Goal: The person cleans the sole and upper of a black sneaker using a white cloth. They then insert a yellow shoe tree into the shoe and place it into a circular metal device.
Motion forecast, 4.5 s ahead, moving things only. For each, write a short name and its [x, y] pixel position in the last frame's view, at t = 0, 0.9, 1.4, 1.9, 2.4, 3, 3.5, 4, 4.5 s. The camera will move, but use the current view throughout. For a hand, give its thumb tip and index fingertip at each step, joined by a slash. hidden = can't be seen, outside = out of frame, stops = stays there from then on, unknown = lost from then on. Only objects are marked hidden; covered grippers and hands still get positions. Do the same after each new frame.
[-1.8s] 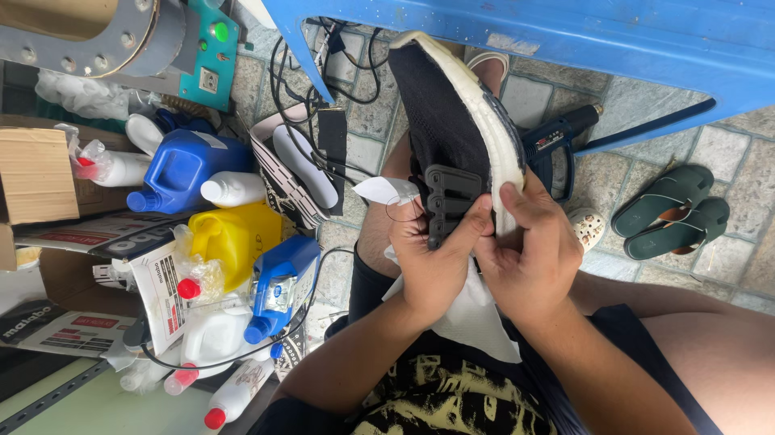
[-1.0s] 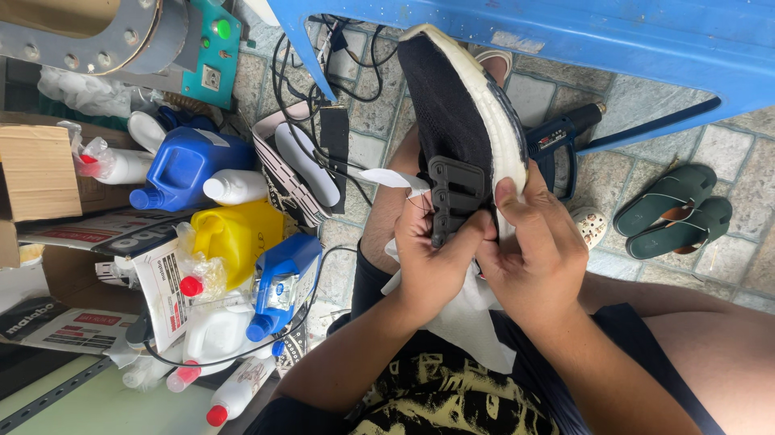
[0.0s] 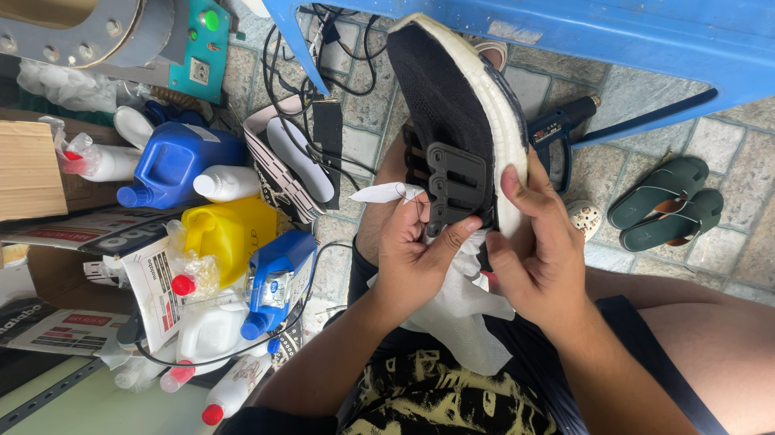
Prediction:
black sneaker with white sole: [463, 138] [452, 135] [453, 139] [460, 134] [447, 135] [444, 138] [449, 137] [443, 142] [441, 148]
white cloth: [460, 312] [484, 318] [479, 317] [493, 306] [488, 320] [468, 303] [466, 306] [466, 310] [470, 312]
left hand: [474, 224]/[466, 211] [449, 251]/[474, 222] [439, 261]/[445, 259] [451, 310]/[443, 308] [506, 269]/[461, 261] [462, 231]/[463, 210] [463, 231]/[463, 211] [460, 242]/[464, 222] [463, 247]/[469, 231]
right hand: [493, 233]/[502, 180] [505, 213]/[500, 168] [514, 206]/[504, 167] [517, 203]/[511, 162] [497, 203]/[490, 162] [496, 204]/[490, 156] [506, 196]/[504, 150] [504, 198]/[500, 157] [503, 194]/[497, 155]

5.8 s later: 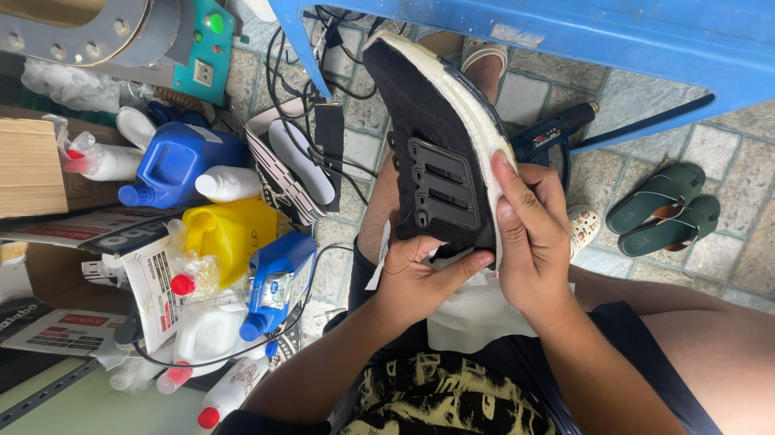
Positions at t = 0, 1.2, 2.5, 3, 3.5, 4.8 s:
black sneaker with white sole: [446, 152] [446, 157] [461, 141] [467, 127] [477, 138] [464, 147]
white cloth: [475, 314] [471, 317] [485, 314] [441, 322] [441, 341] [464, 332]
left hand: [486, 264]/[485, 237] [467, 254]/[471, 246] [490, 262]/[486, 238] [441, 262]/[446, 206] [466, 217]/[464, 198] [473, 247]/[472, 229]
right hand: [501, 204]/[495, 162] [503, 208]/[498, 165] [504, 184]/[501, 127] [501, 200]/[548, 117] [487, 229]/[518, 158] [501, 238]/[520, 184]

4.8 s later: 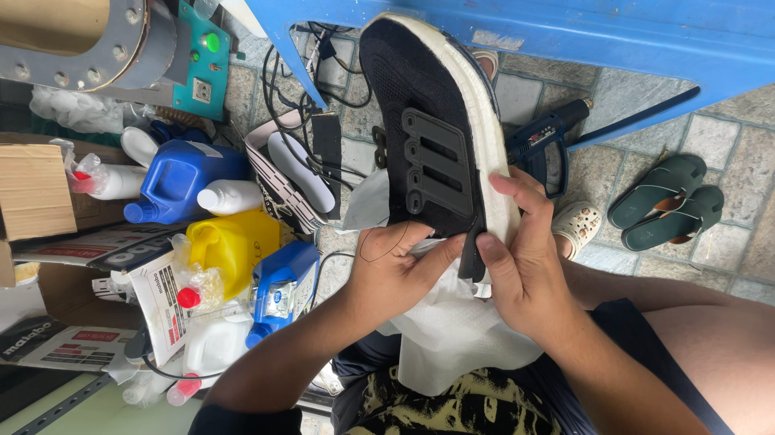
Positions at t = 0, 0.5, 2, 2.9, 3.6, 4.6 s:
white cloth: [454, 329] [455, 333] [469, 316] [476, 315] [481, 320] [451, 321]
left hand: [459, 245]/[458, 227] [452, 258]/[448, 249] [438, 308]/[432, 314] [454, 303]/[457, 295] [452, 321]/[446, 318] [448, 250]/[448, 224]
right hand: [485, 234]/[499, 180] [479, 236]/[497, 181] [487, 204]/[500, 170] [483, 202]/[493, 171] [483, 199]/[490, 171] [495, 206]/[501, 152]

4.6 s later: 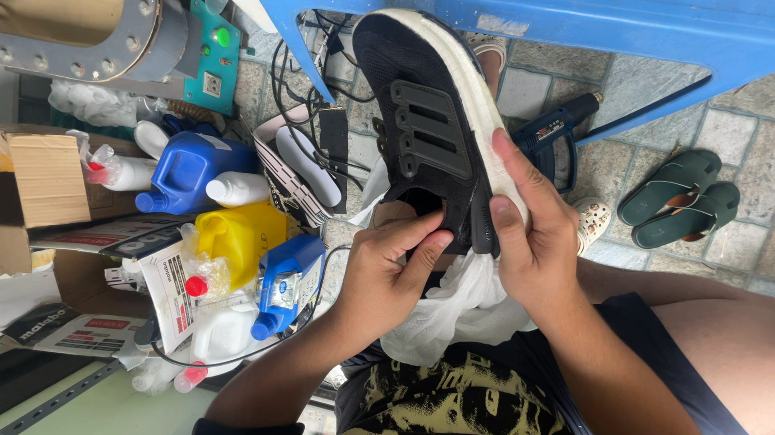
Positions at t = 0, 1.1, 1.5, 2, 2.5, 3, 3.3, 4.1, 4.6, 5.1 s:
black sneaker with white sole: [436, 138] [431, 138] [428, 141] [428, 140] [465, 165] [473, 237] [471, 250] [466, 259] [469, 248] [486, 253]
white cloth: [451, 312] [455, 311] [457, 313] [459, 311] [319, 334] [366, 187] [378, 190] [412, 225] [261, 163] [315, 150]
left hand: [449, 240]/[450, 214] [456, 245]/[460, 225] [463, 253]/[459, 226] [473, 251]/[452, 234] [415, 268]/[432, 199] [436, 267]/[454, 220] [434, 276]/[431, 257] [421, 208]/[414, 197] [415, 214]/[434, 176] [435, 233]/[469, 205]
right hand: [497, 195]/[504, 141] [492, 194]/[504, 140] [479, 201]/[496, 145] [474, 214]/[497, 145] [425, 273]/[462, 161] [458, 271]/[486, 244] [460, 284]/[454, 263] [451, 291]/[446, 274] [480, 275]/[468, 257] [492, 272]/[477, 266]

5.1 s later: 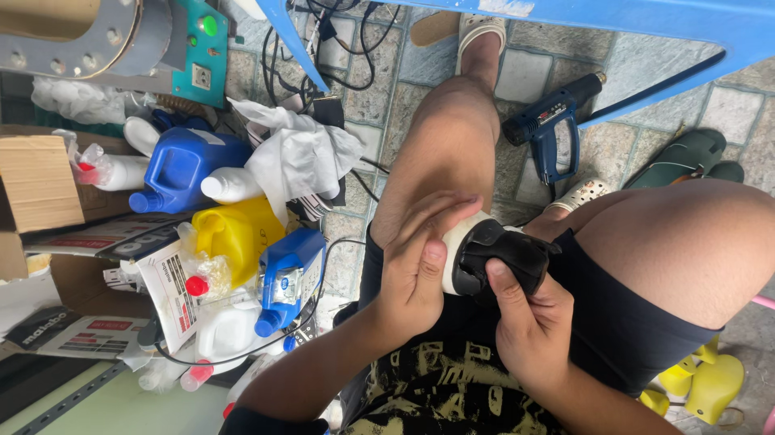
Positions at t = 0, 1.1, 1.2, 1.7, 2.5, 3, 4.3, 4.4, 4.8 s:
black sneaker with white sole: [490, 254] [508, 258] [507, 259] [503, 262] [494, 254] [499, 252] [501, 250] [501, 253] [510, 255]
left hand: [436, 236]/[472, 204] [466, 241]/[490, 218] [466, 242]/[490, 218] [468, 249]/[487, 224] [473, 268]/[505, 217] [482, 280]/[513, 214] [462, 278]/[502, 215] [463, 279]/[503, 218] [472, 276]/[501, 214]
right hand: [498, 271]/[481, 265] [514, 292]/[501, 265] [511, 293]/[498, 265] [501, 302]/[485, 275] [501, 298]/[483, 272] [501, 293]/[483, 273] [472, 294]/[471, 265] [475, 288]/[475, 265] [479, 288]/[479, 261]

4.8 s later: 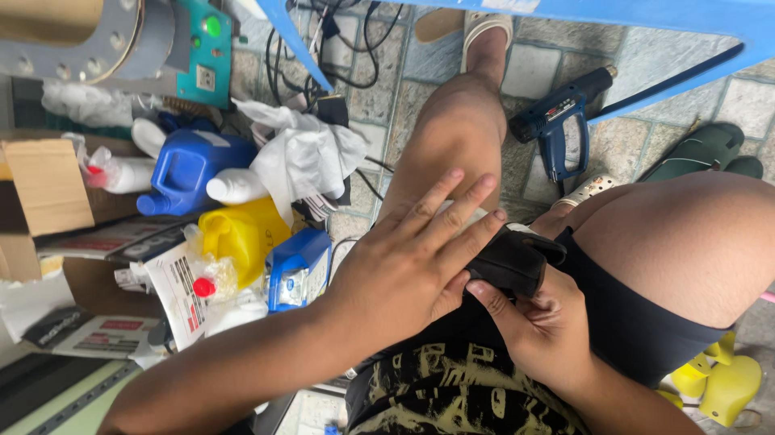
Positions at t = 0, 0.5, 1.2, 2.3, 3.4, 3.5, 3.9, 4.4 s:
black sneaker with white sole: [506, 256] [486, 265] [485, 263] [451, 243] [567, 171] [557, 170] [541, 185] [539, 186]
left hand: [467, 277]/[497, 214] [466, 247]/[492, 231] [451, 259]/[500, 228] [416, 279]/[452, 191] [441, 288]/[395, 272] [456, 293]/[406, 272] [468, 302]/[450, 300] [464, 313]/[459, 311]
right hand: [475, 289]/[476, 262] [464, 294]/[465, 269] [464, 296]/[461, 269] [563, 318]/[570, 294] [572, 244]/[605, 145] [563, 244]/[595, 149] [611, 227]/[578, 176] [641, 195]/[611, 116]

